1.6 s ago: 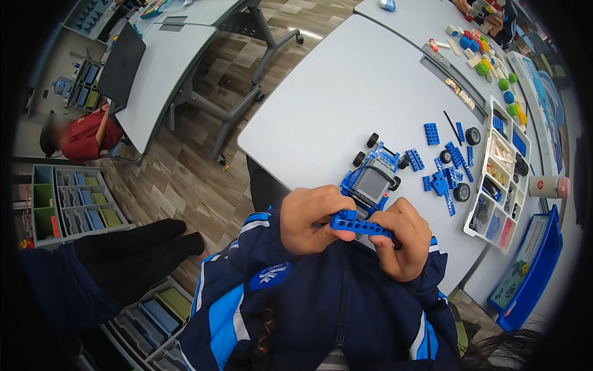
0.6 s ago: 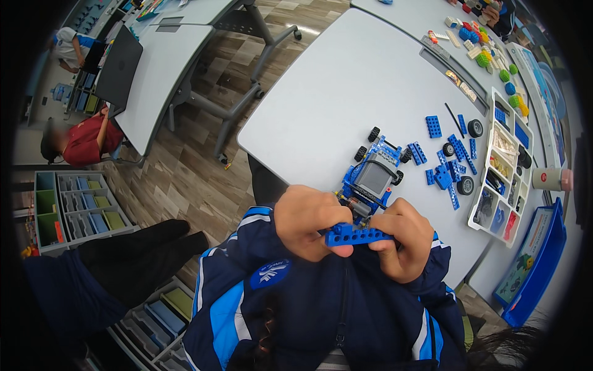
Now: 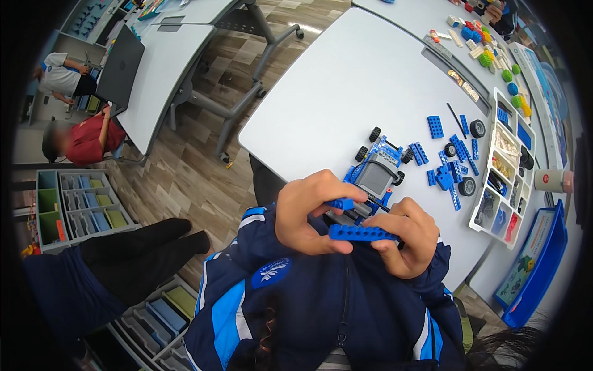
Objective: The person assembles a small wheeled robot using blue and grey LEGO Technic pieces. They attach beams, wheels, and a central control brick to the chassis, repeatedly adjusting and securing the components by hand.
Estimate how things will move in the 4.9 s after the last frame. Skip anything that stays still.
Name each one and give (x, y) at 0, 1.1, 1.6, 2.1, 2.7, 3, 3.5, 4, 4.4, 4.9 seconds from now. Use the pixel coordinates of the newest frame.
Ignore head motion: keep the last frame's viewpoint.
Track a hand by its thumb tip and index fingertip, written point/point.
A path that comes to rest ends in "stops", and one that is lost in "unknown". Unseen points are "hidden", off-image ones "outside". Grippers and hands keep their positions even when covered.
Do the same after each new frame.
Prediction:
long blue Technic beam: (340, 204) (344, 150) (356, 160) (373, 185) (365, 179) (356, 180) (350, 180) stops
long blue Technic beam: (364, 234) (416, 172) (408, 172) (417, 151) (391, 142) (381, 144) (374, 143) (370, 142) (366, 139) (417, 118)
left hand: (353, 255)/(360, 194) (346, 129)/(347, 118) (365, 140)/(364, 127) (386, 168)/(384, 161) (336, 193)/(342, 178) (337, 201)/(338, 183) (333, 202)/(333, 184) (332, 203)/(332, 185) (333, 201)/(334, 185) (339, 201)/(337, 178)
right hand: (362, 243)/(370, 220) (416, 180)/(414, 172) (408, 181)/(404, 173) (396, 168)/(392, 158) (386, 152)/(379, 158) (376, 153)/(369, 162) (371, 151)/(365, 159) (366, 155)/(367, 162) (364, 149)/(363, 156) (411, 132)/(400, 137)

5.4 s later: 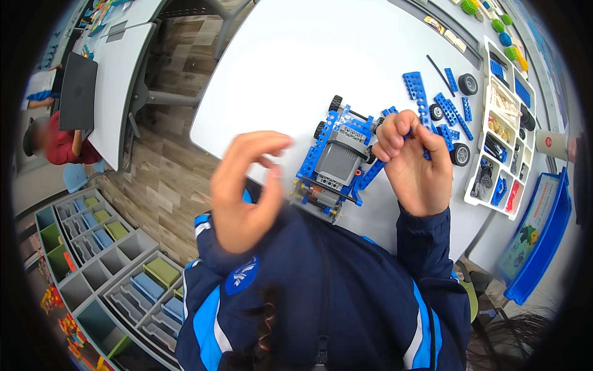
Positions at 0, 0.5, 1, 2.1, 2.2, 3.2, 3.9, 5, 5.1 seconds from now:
long blue Technic beam: (423, 109) (422, 123) (428, 152) (362, 205) (362, 205) (389, 178) (382, 176) (404, 179) (420, 180)
long blue Technic beam: (372, 172) (373, 174) (373, 159) (364, 161) (364, 162) (373, 152) (379, 153) (373, 168) (372, 170)
blue and grey wheeled LEGO robot: (337, 162) (337, 162) (337, 162) (342, 156) (341, 156) (342, 165) (342, 155) (347, 165) (349, 157)
left hand: (280, 172)/(292, 142) (361, 187)/(365, 142) (357, 178)/(388, 127) (344, 173)/(379, 128) (344, 173)/(379, 127) (369, 152)/(387, 114) (381, 148)/(403, 112) (370, 157)/(379, 101) (353, 142)/(352, 84)
right hand: (426, 127)/(406, 133) (398, 147)/(378, 129) (406, 167)/(410, 163) (357, 207)/(356, 193) (357, 207)/(357, 192) (368, 181)/(371, 166) (379, 179)/(375, 170) (382, 185)/(388, 167) (397, 185)/(401, 166)

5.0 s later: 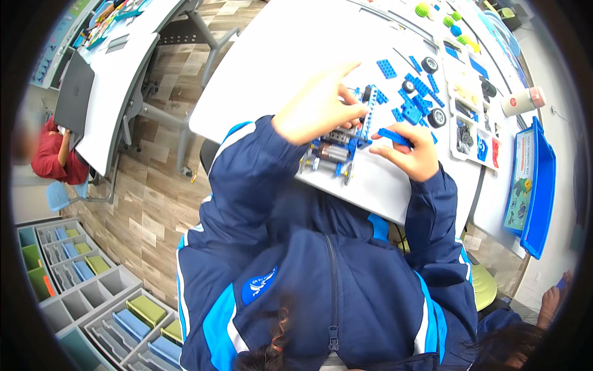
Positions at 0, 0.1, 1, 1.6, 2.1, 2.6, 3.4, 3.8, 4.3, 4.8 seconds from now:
long blue Technic beam: (396, 138) (409, 131) (362, 87) (366, 82) (348, 83) (349, 85) (365, 84) (373, 73) (397, 83) (379, 93)
left hand: (363, 112)/(362, 71) (349, 94)/(341, 56) (332, 93)/(337, 94) (333, 92)/(337, 84) (333, 88)/(336, 84) (332, 87)/(334, 83) (325, 85)/(335, 84) (323, 85)/(334, 83) (326, 90)/(332, 86) (320, 100)/(326, 93)
right hand: (377, 149)/(379, 132) (391, 142)/(390, 126) (371, 97)/(369, 86) (376, 81)/(375, 92) (369, 83)/(353, 97) (368, 86)/(357, 98) (381, 92)/(380, 91) (387, 83)/(385, 83) (405, 96)/(406, 89) (423, 93)/(423, 85)

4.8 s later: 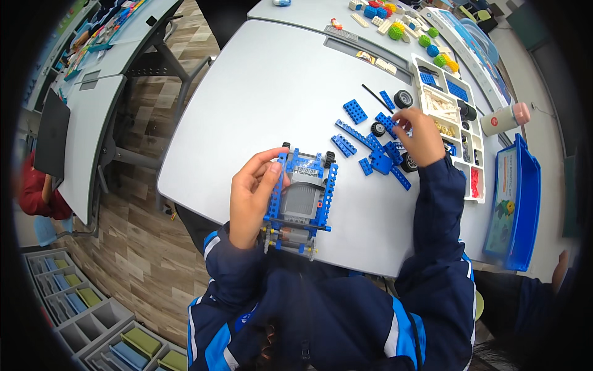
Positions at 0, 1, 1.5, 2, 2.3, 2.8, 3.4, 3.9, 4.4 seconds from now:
long black axle: (377, 98) (377, 98) (377, 98) (377, 98) (370, 102) (357, 108) (343, 116) (319, 151) (300, 163)
short blue Technic beam: (388, 124) (371, 123) (369, 129) (346, 122) hidden hidden hidden hidden hidden
left hand: (279, 165)/(287, 153) (280, 169)/(282, 153) (275, 168)/(284, 156) (277, 172)/(287, 156) (266, 208)/(272, 184) (269, 223)/(274, 205) (278, 176)/(285, 162) (282, 175)/(289, 162) (282, 173)/(290, 161)
right hand: (396, 131)/(396, 122) (360, 122)/(363, 115) (359, 127)/(362, 119) (361, 124)/(362, 118) (319, 146)/(315, 133) (323, 151)/(313, 133) (359, 122)/(360, 118) (348, 153)/(345, 144) (316, 170)/(309, 158)

